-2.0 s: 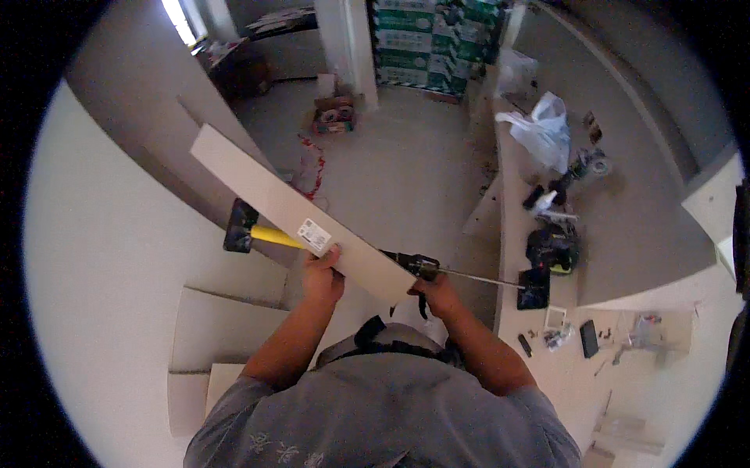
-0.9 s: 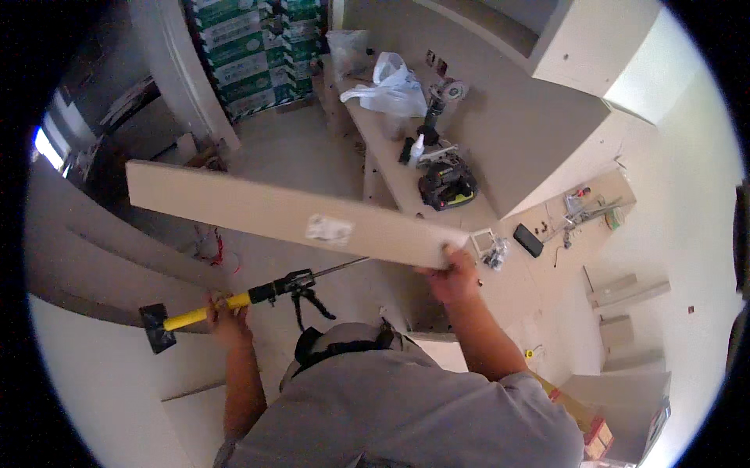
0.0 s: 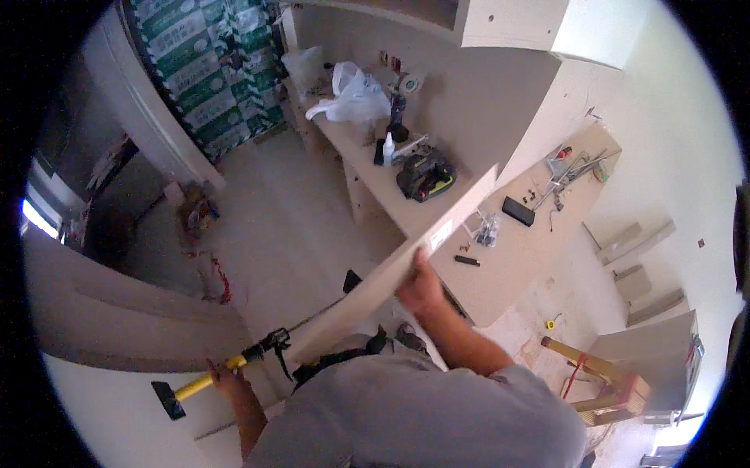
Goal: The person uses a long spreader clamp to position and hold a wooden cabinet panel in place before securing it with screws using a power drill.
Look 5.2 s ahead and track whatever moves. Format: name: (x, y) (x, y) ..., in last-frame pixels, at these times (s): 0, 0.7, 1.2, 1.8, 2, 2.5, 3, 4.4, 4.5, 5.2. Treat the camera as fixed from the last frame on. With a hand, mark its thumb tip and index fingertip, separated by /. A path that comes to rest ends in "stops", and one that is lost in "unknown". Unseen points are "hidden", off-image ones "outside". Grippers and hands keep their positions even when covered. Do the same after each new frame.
long narrow wooden panel with label: (393, 271) (399, 248) (405, 244) (406, 245) (409, 242) (422, 255) (420, 251) (406, 243) stops
yellow and black spreader clamp: (270, 342) (257, 351) (254, 362) (251, 391) (249, 386) (243, 383) (242, 387) (232, 361) (233, 361) (229, 355)
left hand: (222, 363)/(210, 357) (211, 379)/(197, 372) (205, 389)/(192, 385) (203, 412)/(189, 412) (200, 410)/(186, 410) (193, 406)/(180, 406) (191, 404)/(178, 402) (208, 364)/(211, 360) (210, 363)/(214, 361) (213, 359)/(214, 353)
right hand: (425, 240)/(411, 234) (417, 230)/(417, 230) (420, 233)/(417, 237) (430, 231)/(425, 235) (436, 228)/(430, 232) (449, 231)/(439, 232) (447, 229)/(437, 230) (436, 227)/(429, 232) stops

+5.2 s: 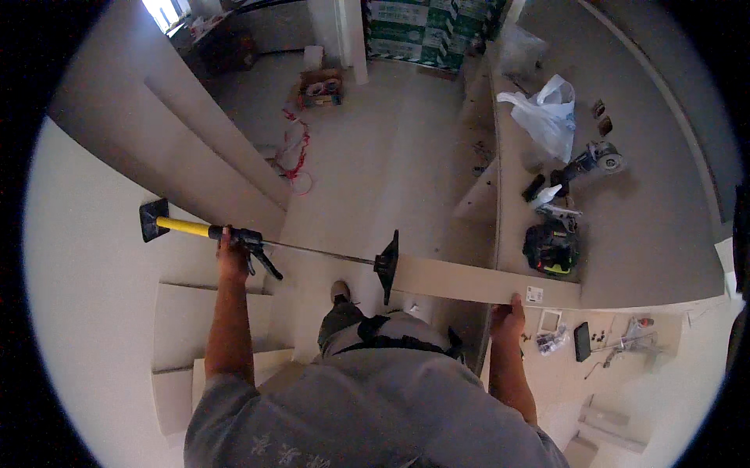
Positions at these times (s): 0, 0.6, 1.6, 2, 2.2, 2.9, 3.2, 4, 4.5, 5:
yellow and black spreader clamp: (246, 238) (242, 238) (234, 228) (239, 233) (246, 233) (254, 234) (256, 234) (248, 233) (251, 232) (243, 229)
left hand: (228, 231)/(234, 224) (226, 230)/(232, 225) (222, 238)/(227, 230) (232, 245)/(240, 243) (249, 250)/(249, 242) (271, 260)/(256, 248) (271, 262)/(255, 245) (262, 259)/(252, 243) (259, 262)/(252, 246) (253, 251)/(248, 232)
right hand: (518, 295)/(508, 293) (514, 296)/(509, 292) (508, 287)/(501, 286) (509, 294)/(500, 292) (517, 295)/(510, 293) (521, 290)/(510, 283) (521, 289)/(510, 282) (514, 292)/(509, 289) (510, 292)/(506, 289) (501, 287)/(498, 284)

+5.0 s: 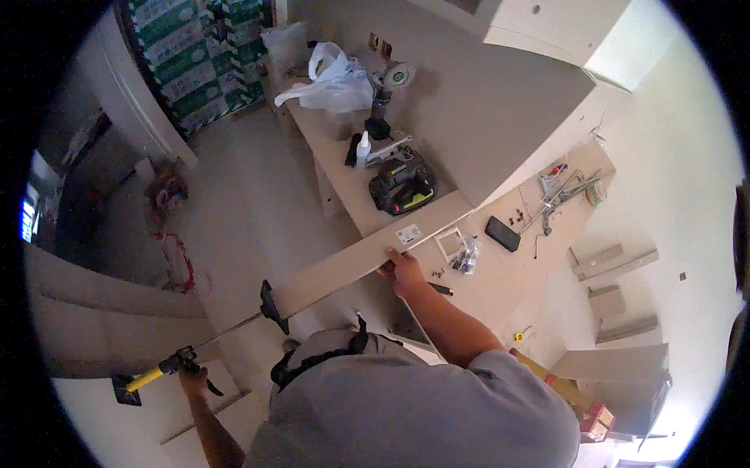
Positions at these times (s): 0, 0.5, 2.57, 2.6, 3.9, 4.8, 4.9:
left hand: (202, 368)/(188, 357) (200, 371)/(188, 358) (214, 376)/(199, 377) (215, 375)/(199, 376) (212, 380)/(200, 377) (215, 373)/(199, 374) (215, 374)/(200, 374)

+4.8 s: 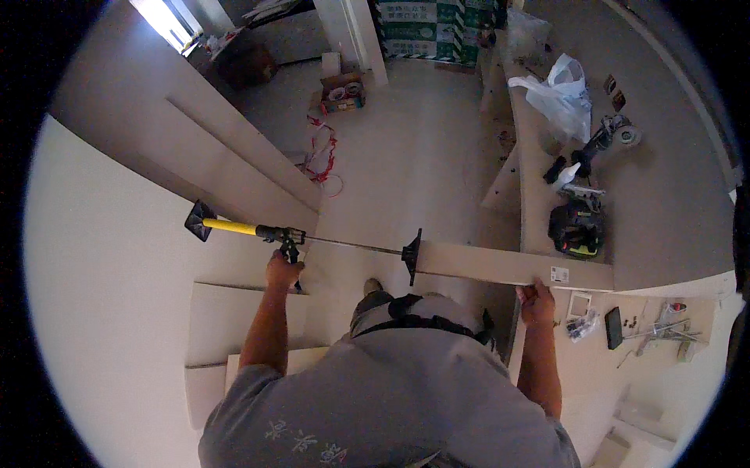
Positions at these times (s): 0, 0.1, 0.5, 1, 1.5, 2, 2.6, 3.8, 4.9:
long narrow wooden panel with label: (516, 268) (516, 266) (517, 267) (516, 267) (519, 266) (524, 267) (523, 268) (514, 287) (514, 268)
yellow and black spreader clamp: (288, 235) (288, 235) (285, 234) (282, 236) (275, 235) (281, 233) (292, 245) (286, 253) (296, 242)
left hand: (299, 265)/(282, 256) (298, 266)/(283, 256) (294, 265)/(282, 253) (292, 264)/(281, 255) (286, 262)/(277, 254) (290, 262)/(281, 250) (303, 267)/(299, 265) (293, 270)/(292, 267) (301, 270)/(295, 261)
right hand: (536, 278)/(531, 273) (537, 278)/(531, 273) (532, 276)/(526, 275) (530, 274)/(522, 280) (527, 271)/(518, 284) (531, 272)/(522, 283) (537, 284)/(547, 284) (492, 305)/(490, 269) (505, 286)/(508, 250)

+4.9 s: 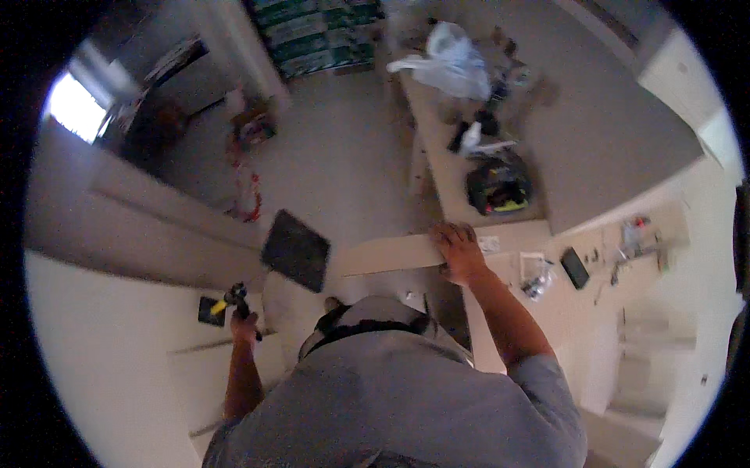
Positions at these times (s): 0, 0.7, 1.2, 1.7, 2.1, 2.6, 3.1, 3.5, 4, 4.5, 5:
yellow and black spreader clamp: (237, 294) (218, 298) (230, 290) (212, 297) (219, 288) (215, 285) (210, 283) (214, 288) (213, 289) (219, 290) (232, 289)
left hand: (250, 318)/(243, 312) (240, 322)/(232, 319) (247, 315)/(237, 312) (235, 316)/(227, 309) (239, 315)/(227, 309) (234, 298)/(225, 305) (227, 296)/(212, 299) (229, 300)/(199, 294) (229, 301)/(200, 296) (238, 303)/(206, 293) (248, 300)/(218, 291)
right hand: (442, 269)/(430, 233) (445, 256)/(433, 220) (456, 259)/(440, 225) (446, 264)/(431, 229) (455, 261)/(441, 228) (457, 257)/(443, 223) (451, 257)/(441, 222) (454, 260)/(442, 226) (452, 259)/(442, 227) (449, 260)/(437, 227) (437, 268)/(427, 238)

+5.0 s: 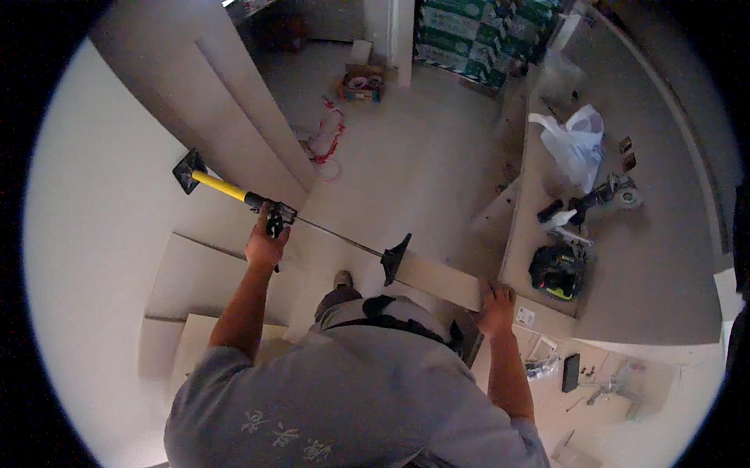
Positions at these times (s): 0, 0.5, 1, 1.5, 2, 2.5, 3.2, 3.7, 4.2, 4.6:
left hand: (287, 230)/(264, 203) (277, 228)/(255, 200) (281, 230)/(258, 205) (281, 231)/(258, 204) (278, 233)/(261, 204) (271, 232)/(261, 208) (268, 239)/(262, 216) (280, 239)/(271, 216) (269, 238)/(265, 218) (275, 238)/(268, 216)

